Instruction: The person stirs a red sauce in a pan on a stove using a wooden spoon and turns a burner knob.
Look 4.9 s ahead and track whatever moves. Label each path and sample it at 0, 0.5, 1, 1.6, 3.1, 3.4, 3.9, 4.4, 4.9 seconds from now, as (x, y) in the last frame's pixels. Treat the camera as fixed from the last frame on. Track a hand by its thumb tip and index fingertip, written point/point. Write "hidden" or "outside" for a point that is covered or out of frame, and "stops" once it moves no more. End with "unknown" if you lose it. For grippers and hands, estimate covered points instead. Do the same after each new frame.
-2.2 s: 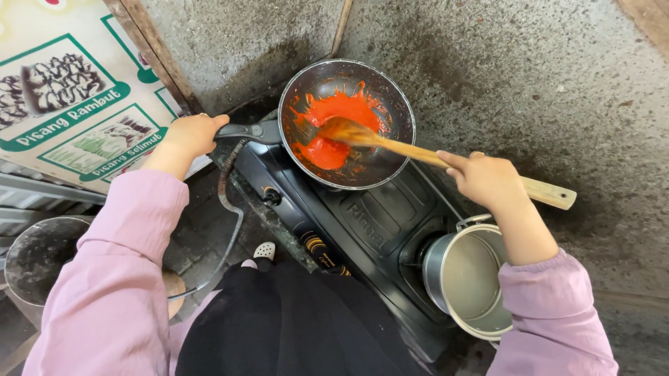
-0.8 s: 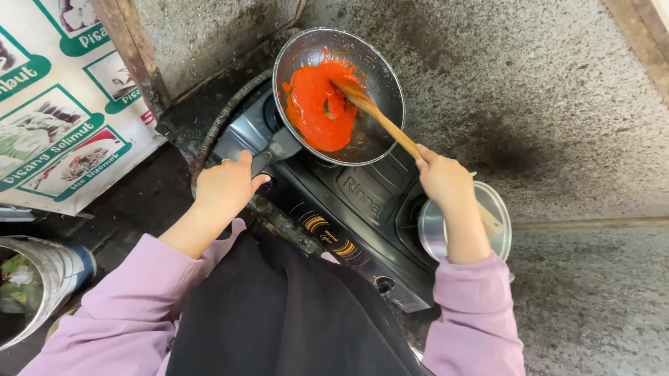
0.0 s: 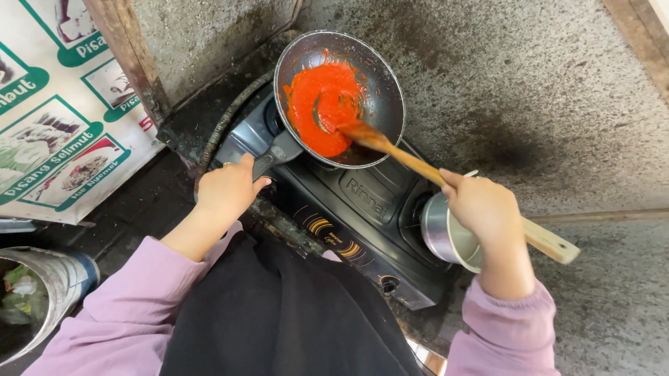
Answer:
long wooden spatula: (441, 181) (431, 164) (417, 146) (434, 150) (461, 163) (430, 151) (421, 160) (395, 143) (403, 151)
right hand: (444, 183)/(435, 170) (434, 174)/(429, 160) (423, 158)/(418, 144) (443, 154)/(438, 146) (459, 171)/(457, 159) (438, 164)/(435, 149) (430, 170)/(425, 155) (409, 160)/(406, 146) (419, 167)/(414, 154)

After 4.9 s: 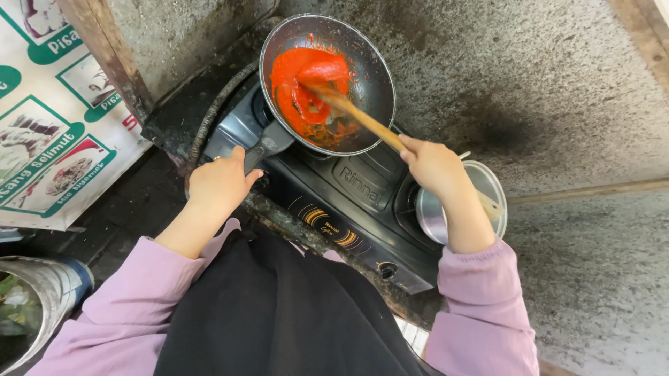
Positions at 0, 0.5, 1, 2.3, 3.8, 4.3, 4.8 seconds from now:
long wooden spatula: (391, 139) (382, 149) (406, 162) (315, 175) (281, 157) (289, 162) (332, 159)
left hand: (257, 172)/(234, 166) (257, 173)/(236, 163) (257, 175)/(236, 161) (308, 233)/(314, 215) (248, 246)/(260, 227) (266, 226)/(280, 206) (346, 229)/(344, 215)
right hand: (407, 154)/(402, 141) (400, 157)/(392, 147) (417, 166)/(409, 156) (312, 184)/(312, 192) unknown

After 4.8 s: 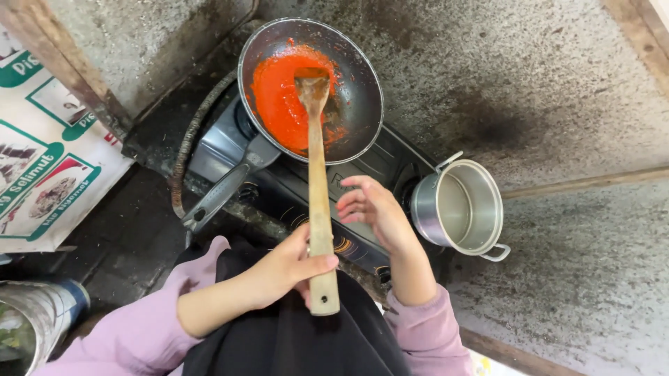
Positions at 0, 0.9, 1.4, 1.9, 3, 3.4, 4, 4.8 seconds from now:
long wooden spatula: (318, 183) (459, 164) (424, 145) (410, 111) (407, 151) (359, 143) (382, 166) (373, 161)
left hand: (335, 258)/(333, 238) (233, 213)/(214, 176) (229, 210)/(224, 177) (227, 211)/(223, 178) (231, 210)/(226, 176) (231, 208)/(226, 173) (229, 208)/(224, 172) (227, 203)/(223, 169)
right hand: (363, 184)/(343, 184) (443, 162)/(443, 154) (414, 143)/(413, 135) (404, 115)/(403, 106) (394, 147)/(393, 141) (359, 146)/(357, 137) (380, 161)/(376, 154) (370, 155)/(367, 149)

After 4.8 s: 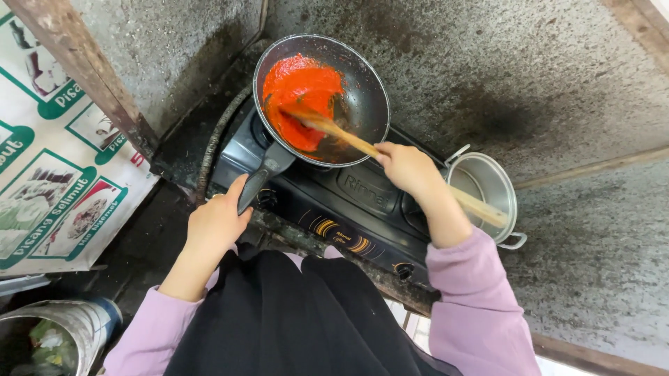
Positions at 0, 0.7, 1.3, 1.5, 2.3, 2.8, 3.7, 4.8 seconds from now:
long wooden spatula: (385, 158) (420, 157) (468, 97) (488, 84) (483, 105) (427, 111) (391, 140) (364, 131)
left hand: (250, 208)/(244, 176) (249, 208)/(236, 189) (249, 205)/(232, 194) (251, 204)/(234, 196) (251, 204)/(236, 191) (252, 200)/(237, 189) (255, 201)/(240, 188) (249, 201)/(237, 183)
right hand: (381, 153)/(378, 147) (408, 152)/(403, 148) (436, 106)/(432, 102) (451, 102)/(441, 95) (442, 113)/(437, 109) (413, 111)/(412, 107) (387, 137)/(381, 130) (369, 138)/(367, 127)

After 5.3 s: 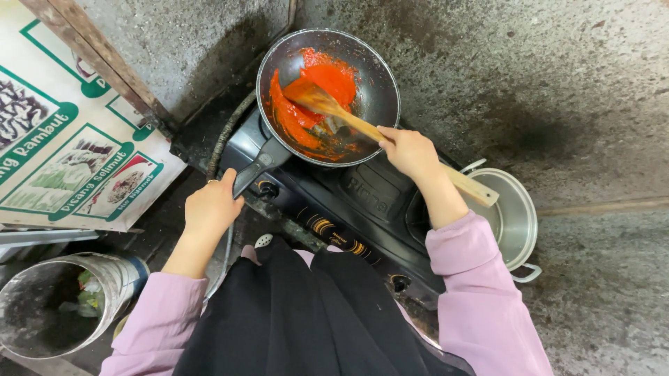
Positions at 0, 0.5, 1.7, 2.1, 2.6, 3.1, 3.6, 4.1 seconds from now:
long wooden spatula: (383, 139) (389, 127) (396, 131) (389, 134) (381, 134) (412, 130) (391, 122) (381, 128)
dark frying pan with red sauce: (328, 97) (326, 102) (325, 111) (324, 109) (325, 109) (321, 107) stops
left hand: (239, 197)/(231, 176) (224, 189)/(217, 170) (197, 170)/(195, 152) stops
right hand: (383, 141)/(380, 128) (392, 132)/(387, 119) (395, 135)/(387, 122) (391, 138)/(383, 125) (390, 138)/(382, 125) (403, 135)/(393, 121) (394, 128)/(386, 115) (390, 133)/(381, 120)

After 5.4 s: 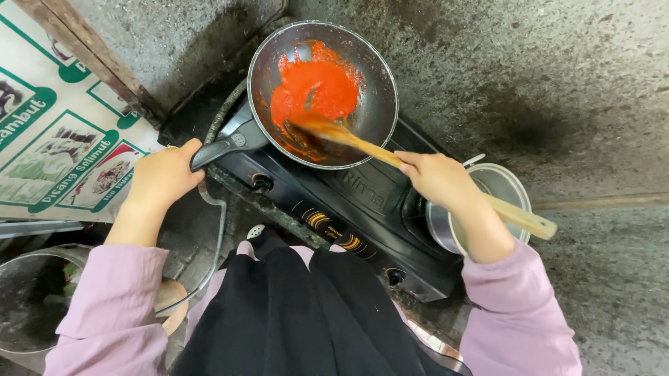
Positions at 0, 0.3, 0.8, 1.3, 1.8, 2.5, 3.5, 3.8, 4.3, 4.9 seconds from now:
long wooden spatula: (410, 167) (398, 155) (427, 155) (407, 138) (381, 133) (412, 141) (420, 142) (392, 141) (384, 119) (369, 114)
dark frying pan with red sauce: (323, 95) (319, 85) (312, 78) (312, 77) (314, 77) (316, 82) (317, 85) (318, 85) (318, 86) (315, 80)
left hand: (204, 171)/(198, 152) (217, 179)/(207, 163) (220, 184)/(210, 166) (219, 183)/(210, 165) (220, 184)/(210, 163) (225, 187)/(215, 165) (232, 191)/(223, 171) stops
right hand: (406, 161)/(399, 152) (400, 153)/(394, 143) (413, 143)/(407, 136) (398, 136)/(394, 126) (381, 140)/(381, 128) (404, 141)/(402, 129) (404, 136)/(399, 129) (390, 136)/(383, 129) (387, 125)/(387, 112) (369, 122)/(373, 107)

